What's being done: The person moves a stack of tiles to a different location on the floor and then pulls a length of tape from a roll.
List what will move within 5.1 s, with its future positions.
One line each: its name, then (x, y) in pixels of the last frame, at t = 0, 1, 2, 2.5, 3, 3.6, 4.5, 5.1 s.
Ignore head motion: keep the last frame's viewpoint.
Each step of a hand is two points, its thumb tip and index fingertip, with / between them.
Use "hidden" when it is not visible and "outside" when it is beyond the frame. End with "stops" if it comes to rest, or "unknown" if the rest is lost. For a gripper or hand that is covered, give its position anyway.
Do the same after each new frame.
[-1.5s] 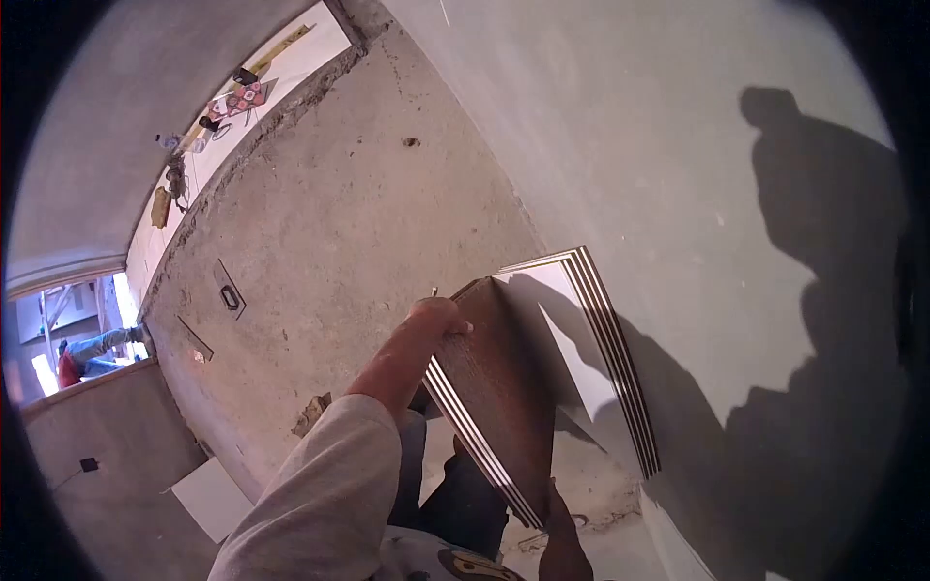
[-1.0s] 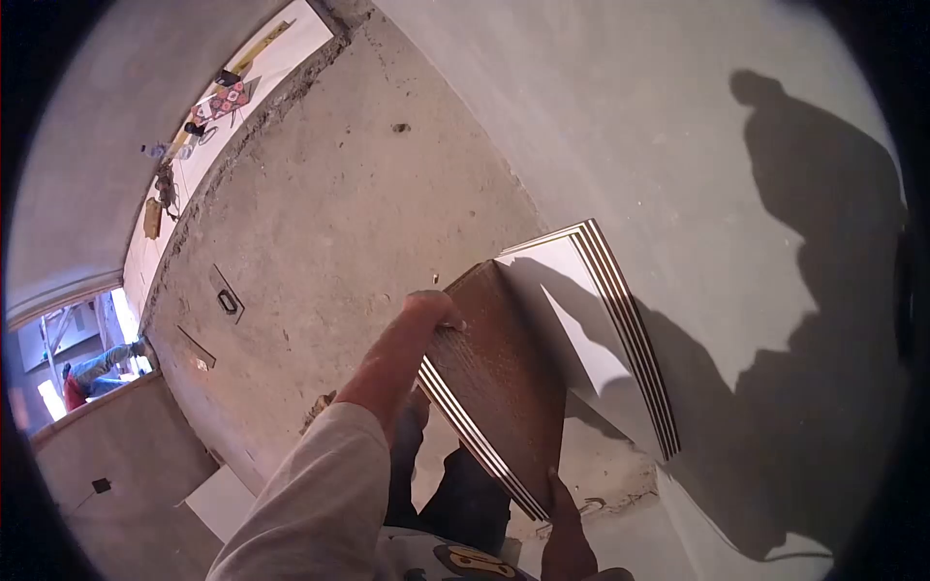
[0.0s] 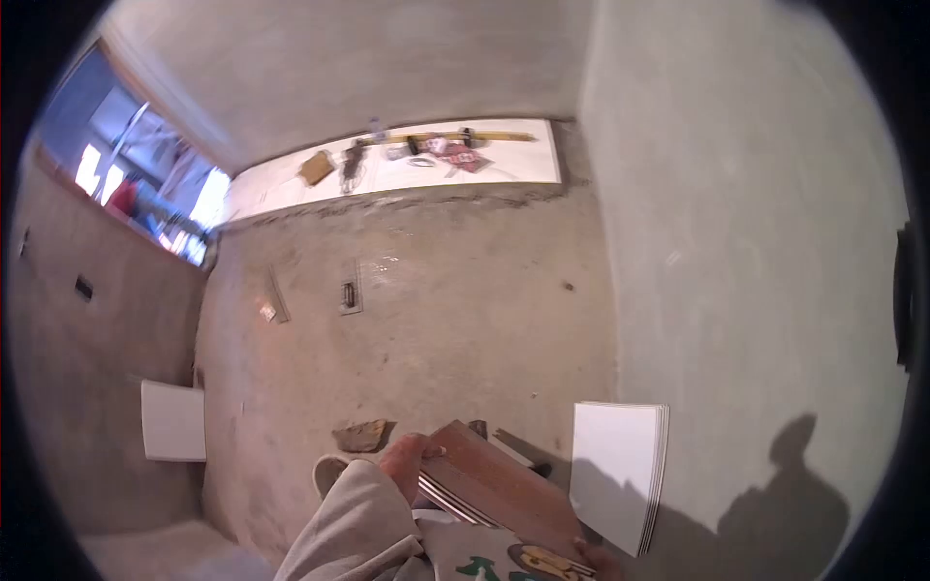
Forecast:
stack of white tiles with brown backs: (497, 487) (370, 379) (238, 332) (207, 323) (186, 319) (185, 322) (188, 332) (192, 333)
left hand: (445, 452)/(427, 450) (299, 415)/(307, 432) (177, 363)/(184, 371) (170, 364)/(178, 376) (143, 346)/(150, 351) (159, 352)/(167, 363) (163, 358)/(169, 368) (166, 361)/(172, 369)
right hand: (583, 533)/(576, 543) (394, 297)/(420, 306) (237, 267)/(250, 270) (192, 268)/(202, 266) (182, 272)/(191, 269) (169, 277)/(178, 276) (173, 291)/(181, 285) (178, 289)/(186, 283)

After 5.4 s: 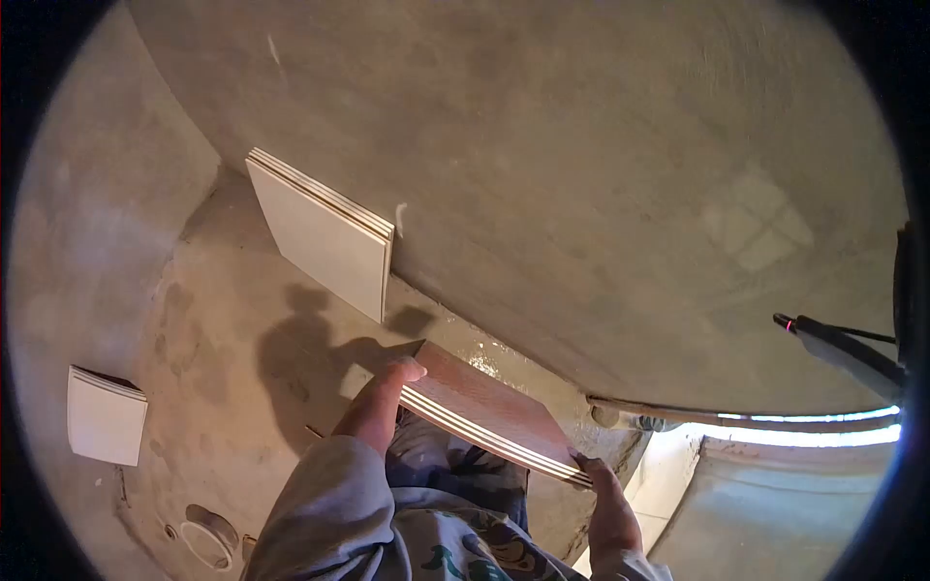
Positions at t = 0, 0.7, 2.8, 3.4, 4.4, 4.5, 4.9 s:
stack of white tiles with brown backs: (487, 408) (518, 375) (491, 337) stops
left hand: (427, 370)/(409, 368) (452, 328)/(432, 319) (363, 441)/(345, 443) (326, 554)/(326, 542) outside outside outside
right hand: (571, 461)/(574, 464) (620, 411)/(614, 414) (511, 476)/(518, 475) (495, 460)/(503, 453) outside outside (192, 567)/(194, 561)

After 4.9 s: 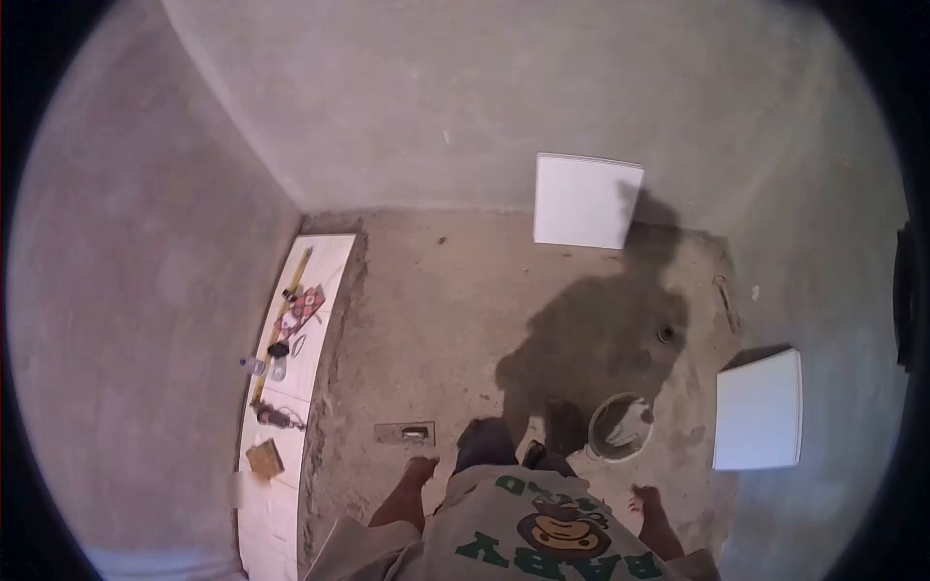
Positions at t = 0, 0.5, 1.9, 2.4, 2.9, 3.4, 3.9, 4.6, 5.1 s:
stack of white tiles with brown backs: (586, 202) (586, 202) (591, 197) (581, 209) (581, 217) (561, 239) (568, 243) (565, 250) (577, 256)
left hand: (437, 460)/(432, 472) (484, 330)/(476, 343) (607, 139)/(602, 143) (563, 174)/(554, 179) (549, 171)/(541, 174) (535, 199)/(523, 202) (549, 200)/(545, 212) (560, 197)/(556, 209) (570, 194)/(565, 206)
right hand: (632, 486)/(629, 496) (626, 352)/(627, 359) (645, 167)/(649, 175) (639, 176)/(642, 184) (644, 183)/(646, 194) (642, 199)/(643, 208) (643, 207)/(642, 215) (631, 220)/(635, 223) (635, 233)/(638, 245)

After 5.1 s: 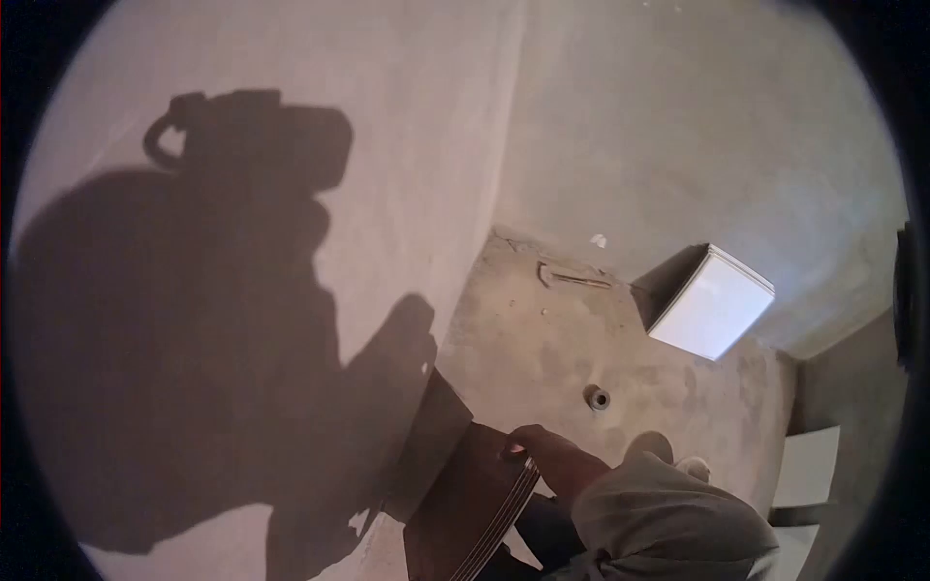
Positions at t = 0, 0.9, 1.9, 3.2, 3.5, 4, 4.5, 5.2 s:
stack of white tiles with brown backs: (465, 508) (663, 518) (766, 371) (745, 333) (739, 335) (738, 330) (746, 316) (756, 282)
left hand: (408, 553)/(426, 562) (528, 533)/(523, 549) (700, 346)/(680, 353) (700, 330)/(682, 341) (687, 331)/(670, 341) (694, 319)/(677, 329) (686, 312)/(681, 324) (714, 278)/(702, 280)
right hand: (505, 460)/(517, 452) (701, 510)/(693, 517) (776, 416)/(769, 436) (769, 350)/(768, 364) (763, 354)/(763, 366) (756, 349)/(754, 362) (769, 333)/(771, 340) (750, 301)/(754, 284)

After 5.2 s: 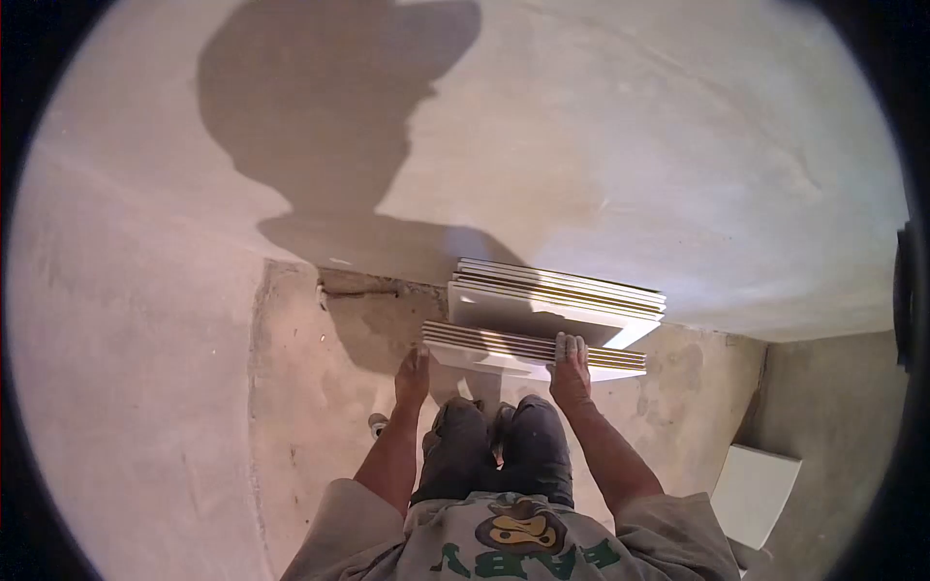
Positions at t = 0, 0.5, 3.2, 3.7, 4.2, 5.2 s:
stack of white tiles with brown backs: (530, 357) (529, 341) hidden (510, 428) stops
left hand: (425, 352)/(419, 345) (379, 453)/(381, 461) unknown

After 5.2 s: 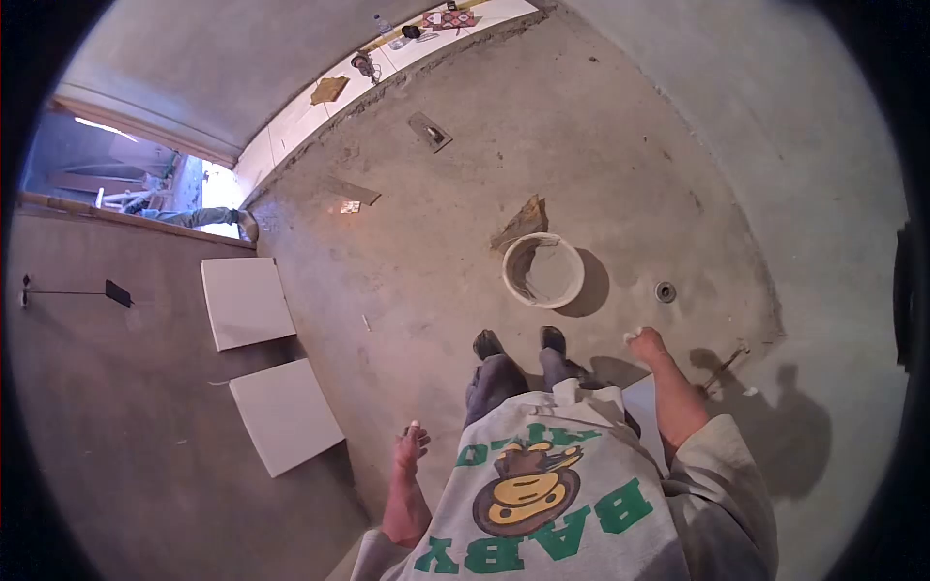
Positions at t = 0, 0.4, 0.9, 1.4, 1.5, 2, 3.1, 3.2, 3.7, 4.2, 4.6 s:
left hand: (415, 423)/(421, 426) (404, 391)/(411, 395) (335, 350)/(341, 355) (348, 339)/(355, 345) (344, 338)/(351, 343) (336, 348)/(342, 354) (351, 350)/(362, 360) (349, 341)/(360, 350) (351, 332)/(358, 341) (348, 314)/(356, 323) (356, 315)/(363, 321)
right hand: (625, 340)/(633, 342) (606, 359)/(608, 352) (545, 344)/(549, 347) (553, 338)/(556, 336) (549, 330)/(553, 329) (535, 327)/(540, 326) (491, 225)/(498, 231) (497, 219)/(503, 224) (507, 216)/(517, 221) (504, 205)/(512, 209) (516, 205)/(524, 208)

